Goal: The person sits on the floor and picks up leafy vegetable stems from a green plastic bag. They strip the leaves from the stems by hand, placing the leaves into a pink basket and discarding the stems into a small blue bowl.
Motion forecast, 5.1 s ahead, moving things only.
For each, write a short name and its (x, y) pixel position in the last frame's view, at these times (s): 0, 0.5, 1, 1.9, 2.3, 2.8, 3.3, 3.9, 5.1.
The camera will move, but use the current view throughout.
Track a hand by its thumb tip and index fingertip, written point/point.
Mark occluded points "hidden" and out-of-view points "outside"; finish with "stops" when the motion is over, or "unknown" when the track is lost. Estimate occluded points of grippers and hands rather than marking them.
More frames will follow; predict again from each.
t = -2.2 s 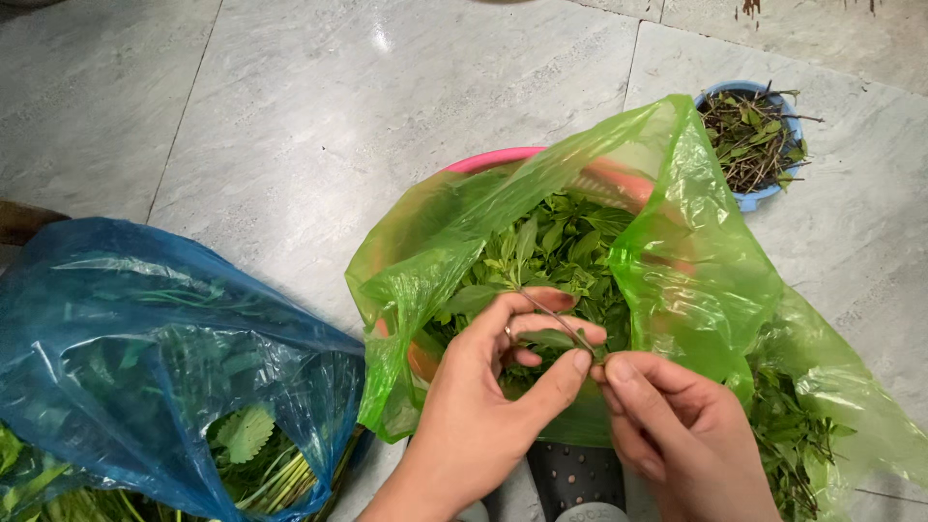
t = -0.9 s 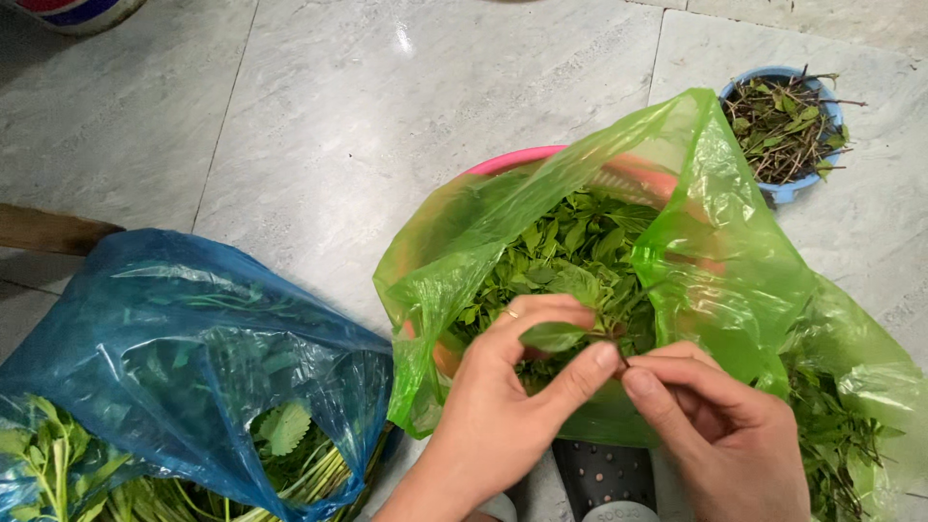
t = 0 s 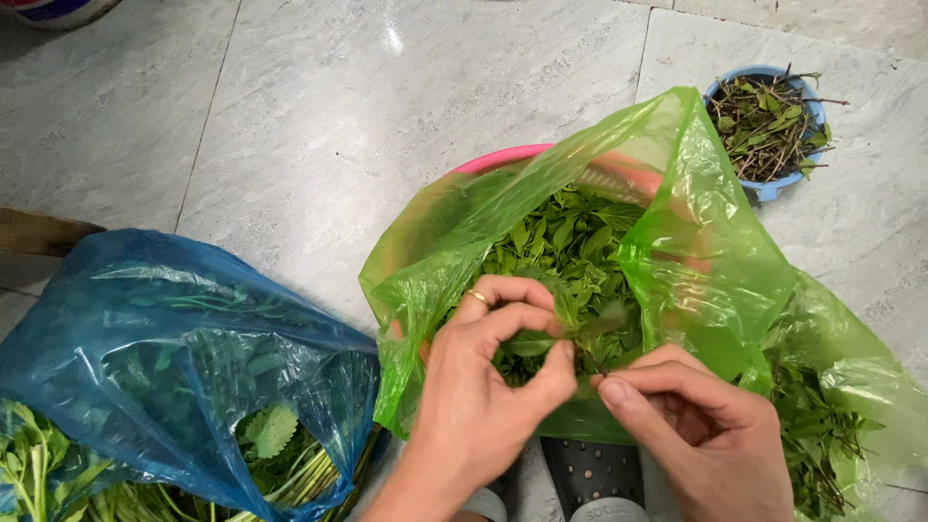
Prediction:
leafy vegetable stem: (589, 355) (597, 352) (594, 353) (628, 370) (632, 369) (636, 362) (651, 355) (689, 325) hidden
left hand: (567, 347)/(563, 342) (591, 367)/(570, 342) (590, 359)/(579, 355) (592, 351)/(605, 328) (598, 382)/(604, 363) (561, 338)/(567, 340) (554, 343)/(576, 348) (545, 319)/(565, 328) (533, 352)/(542, 386)
right hand: (608, 393)/(601, 391) (612, 389)/(612, 389) (609, 397)/(610, 395) (622, 381)/(620, 365) (630, 378)/(627, 359) (631, 378)/(628, 364) (647, 369)/(650, 366) (680, 338)/(673, 335) (778, 358)/(764, 374)

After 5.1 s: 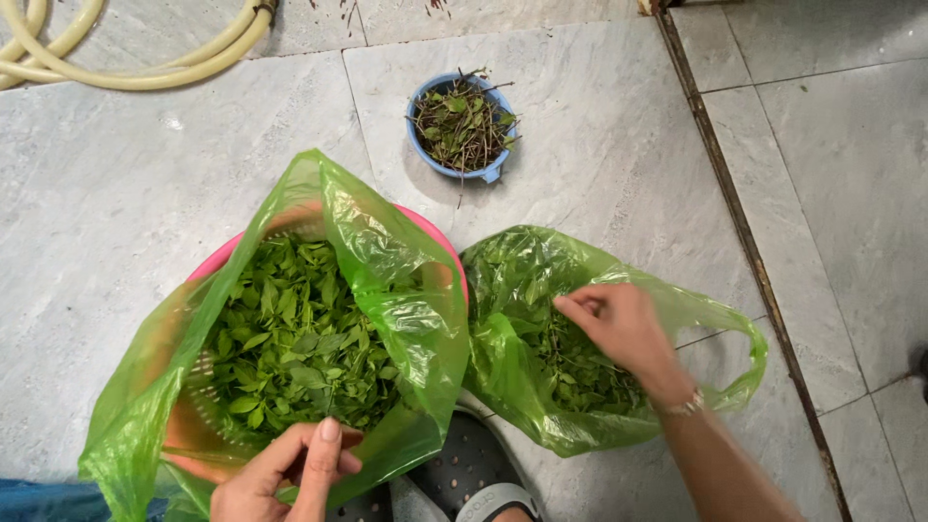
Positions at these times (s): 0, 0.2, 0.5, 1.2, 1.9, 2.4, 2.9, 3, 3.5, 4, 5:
leafy vegetable stem: hidden hidden (555, 316) (563, 324) (396, 391) (365, 456) (367, 454) (364, 465) (364, 443) (340, 420) (363, 402)
left hand: (329, 421)/(358, 443) (333, 424)/(362, 445) (335, 428)/(361, 445) (342, 439)/(366, 461) (323, 434)/(339, 474) (319, 454)/(330, 430) (334, 446)/(333, 439) (334, 445)/(332, 438) (247, 428)/(285, 382) (327, 440)/(319, 421) (354, 432)/(352, 426)
right hand: (556, 302)/(558, 316) (540, 301)/(547, 319) (559, 294)/(561, 304) (557, 297)/(553, 302) (354, 366)/(358, 361) (349, 390)/(362, 401) (369, 393)/(371, 400) (370, 401)/(374, 405) (376, 388)/(387, 397) (366, 403)/(379, 410) (385, 370)/(381, 365)

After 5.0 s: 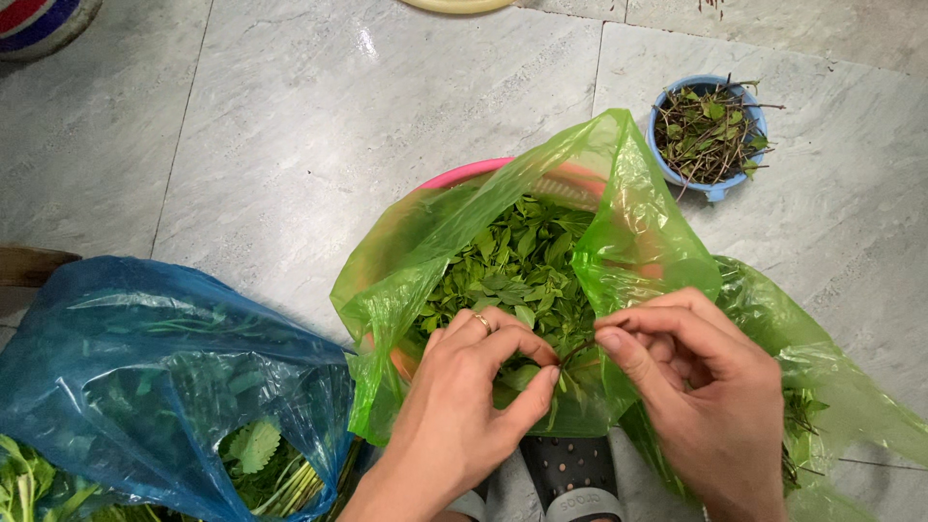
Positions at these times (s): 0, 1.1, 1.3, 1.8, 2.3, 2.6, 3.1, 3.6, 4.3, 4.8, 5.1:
leafy vegetable stem: (571, 352) (587, 334) (572, 342) (601, 327) (605, 330) (609, 330) (601, 350) (742, 127) hidden hidden hidden
left hand: (554, 376)/(549, 369) (564, 362)/(560, 339) (563, 369)/(561, 356) (519, 329)/(525, 316) (561, 364)/(566, 341) (562, 355)/(561, 340) (553, 339)/(564, 338) (494, 328)/(511, 311) (500, 375)/(497, 330) (497, 365)/(509, 348) (502, 370)/(516, 357)
right hand: (604, 334)/(603, 328) (585, 352)/(581, 353) (580, 359)/(574, 348) (598, 346)/(597, 345) (605, 347)/(602, 342) (612, 343)/(608, 337) (591, 364)/(601, 367) (752, 129)/(740, 135) (768, 361)/(758, 368) (676, 411)/(704, 418) (674, 403)/(677, 400)

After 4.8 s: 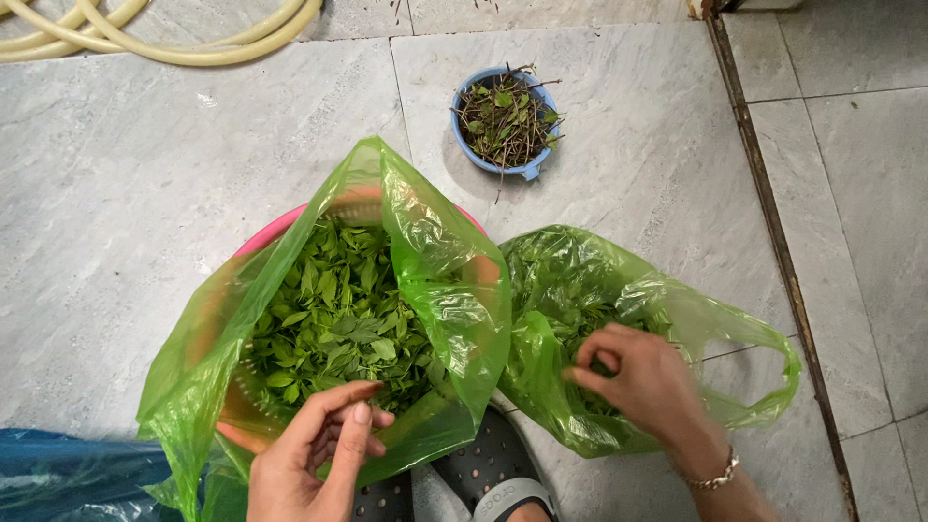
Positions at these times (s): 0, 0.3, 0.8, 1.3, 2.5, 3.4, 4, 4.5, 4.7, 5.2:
leafy vegetable stem: hidden hidden (595, 345) (604, 339) (423, 330) (392, 395) (394, 394) (373, 390) (378, 388) (386, 395)
left hand: (364, 412)/(377, 388) (373, 414)/(387, 393) (374, 417)/(389, 395) (374, 417)/(391, 395) (327, 395)/(336, 378) (366, 396)/(367, 378) (327, 375)/(354, 352) (389, 403)/(370, 378) (380, 393)/(372, 381) (342, 370)/(360, 358)
right hand: (565, 375)/(588, 373) (566, 367)/(569, 363) (615, 351)/(613, 352) (629, 351)/(633, 343) (481, 335)/(480, 335) (407, 365)/(406, 369) (404, 350)/(409, 357) (396, 365)/(404, 361) (400, 368)/(403, 366) (410, 356)/(411, 351)

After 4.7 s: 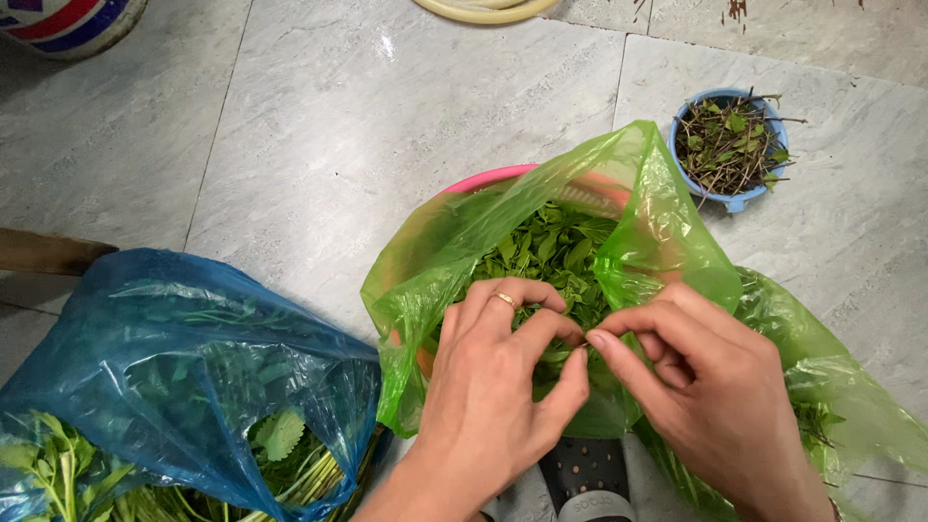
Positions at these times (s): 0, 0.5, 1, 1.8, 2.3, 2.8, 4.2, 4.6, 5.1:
leafy vegetable stem: (577, 348) (576, 358) (584, 356) (581, 347) (588, 351) (596, 348) (617, 335) (611, 339) (801, 132)
left hand: (585, 352)/(577, 339) (550, 319)/(560, 316) (582, 357)/(580, 348) (550, 321)/(568, 310) (582, 360)/(582, 349) (539, 322)/(548, 313) (586, 350)/(591, 362) (585, 345)/(591, 362) (533, 340)/(511, 283)
right hand: (600, 339)/(605, 338) (611, 332)/(614, 328) (614, 333)/(615, 324) (606, 342)/(603, 341) (598, 347)/(596, 342) (632, 333)/(625, 330) (641, 332)/(635, 329) (634, 343)/(632, 334) (811, 148)/(804, 152)

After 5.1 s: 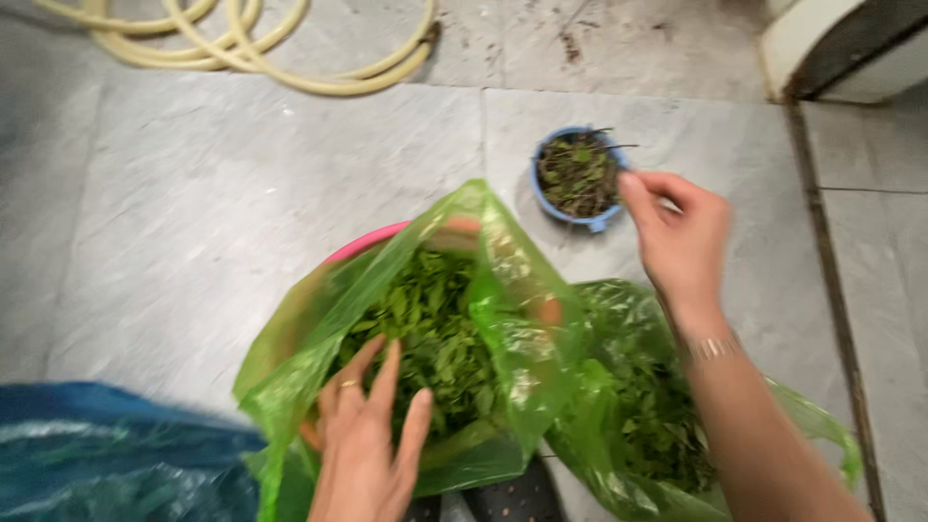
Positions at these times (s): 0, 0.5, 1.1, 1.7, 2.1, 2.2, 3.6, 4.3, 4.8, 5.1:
leafy vegetable stem: hidden hidden hidden (687, 424) (730, 441) (765, 443) (451, 470) (438, 441) (447, 423) (444, 422)
left hand: (427, 398)/(401, 344) (403, 410)/(420, 386) (405, 413)/(402, 377) (442, 422)/(448, 396) (428, 438)/(435, 412) (431, 443)/(446, 421) (426, 471)/(432, 466) (420, 438)/(428, 438) (399, 401)/(417, 393) (426, 428)/(425, 417)
right hand: (624, 180)/(622, 183) (712, 288)/(705, 289) (723, 439)/(725, 430) (711, 438)/(712, 436) (783, 459)/(782, 453) (831, 466)/(831, 464) (449, 444)/(439, 441) (442, 429)/(442, 422) (457, 408)/(459, 400) (457, 413)/(459, 405)

